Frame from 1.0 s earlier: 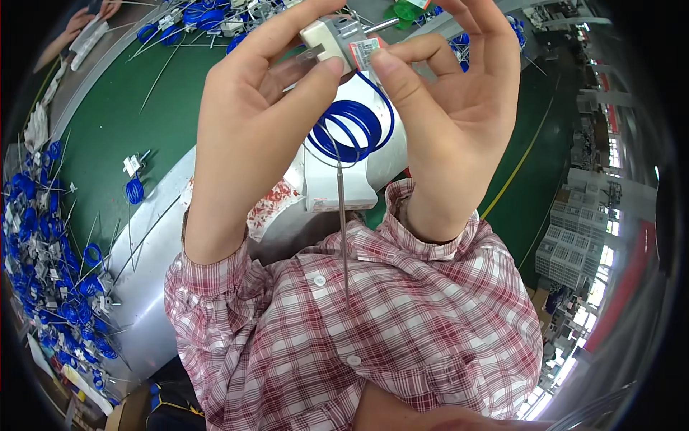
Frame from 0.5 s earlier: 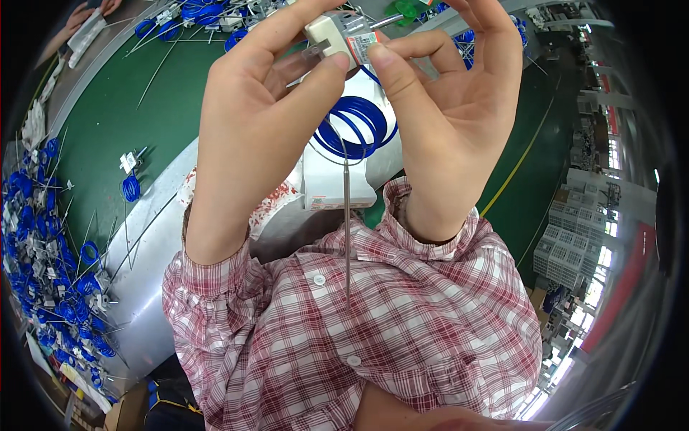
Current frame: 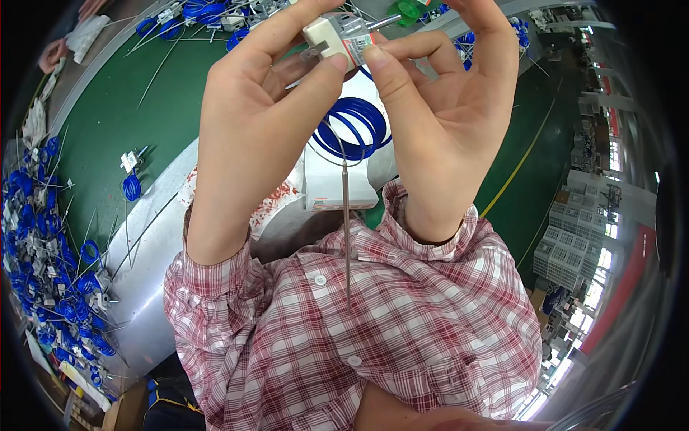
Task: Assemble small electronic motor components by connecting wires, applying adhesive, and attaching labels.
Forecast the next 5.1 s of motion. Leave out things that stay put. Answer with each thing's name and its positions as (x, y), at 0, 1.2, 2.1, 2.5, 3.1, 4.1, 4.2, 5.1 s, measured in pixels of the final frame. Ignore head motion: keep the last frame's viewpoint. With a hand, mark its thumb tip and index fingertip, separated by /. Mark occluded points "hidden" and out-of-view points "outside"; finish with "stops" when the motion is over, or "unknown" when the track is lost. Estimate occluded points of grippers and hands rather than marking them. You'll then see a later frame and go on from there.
thermostat with blue coil and metal probe: (343, 79) (290, 69) (149, 158) (159, 146) hidden hidden hidden (138, 188)
thermostat with blue coil and metal probe: hidden hidden hidden hidden hidden (116, 106) (130, 105) (265, 151)
small white and red label: (360, 48) (299, 52) (134, 132) (146, 125) hidden hidden hidden hidden
small white and red label: hidden outside (447, 31) (453, 39) (441, 41) (346, 10) (329, 15) (292, 120)
small white and red label: hidden outside (468, 22) (473, 31) (460, 36) outside outside (313, 40)
left hand: (360, 65)/(345, 7) (291, 58)/(267, 19) (141, 143)/(129, 90) (149, 130)/(131, 88) (156, 13)/(158, 3) (111, 142)/(121, 104) (126, 140)/(139, 98) (256, 143)/(236, 95)
right hand: (380, 91)/(425, 25) (346, 74)/outside (422, 64)/(461, 34) (426, 68)/(463, 41) (422, 70)/(457, 42) (337, 97)/(389, 5) (324, 106)/(377, 4) (307, 114)/(324, 49)

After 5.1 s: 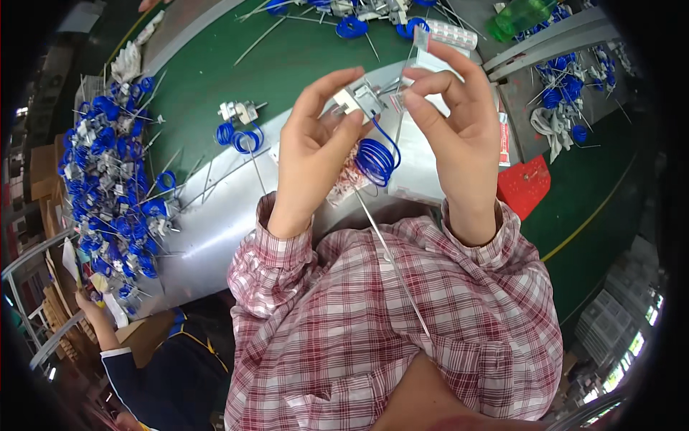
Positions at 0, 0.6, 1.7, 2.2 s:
small white and red label: (396, 101) (383, 106) (371, 108) hidden
small white and red label: (421, 39) (408, 52) hidden hidden
left hand: (362, 114)/(350, 71) (376, 110)/(368, 70) (370, 128)/(354, 84) (367, 98)/(356, 66)
right hand: (410, 98)/(429, 48) (391, 103)/(424, 49) (383, 101)/(410, 52) (375, 107)/(410, 54)

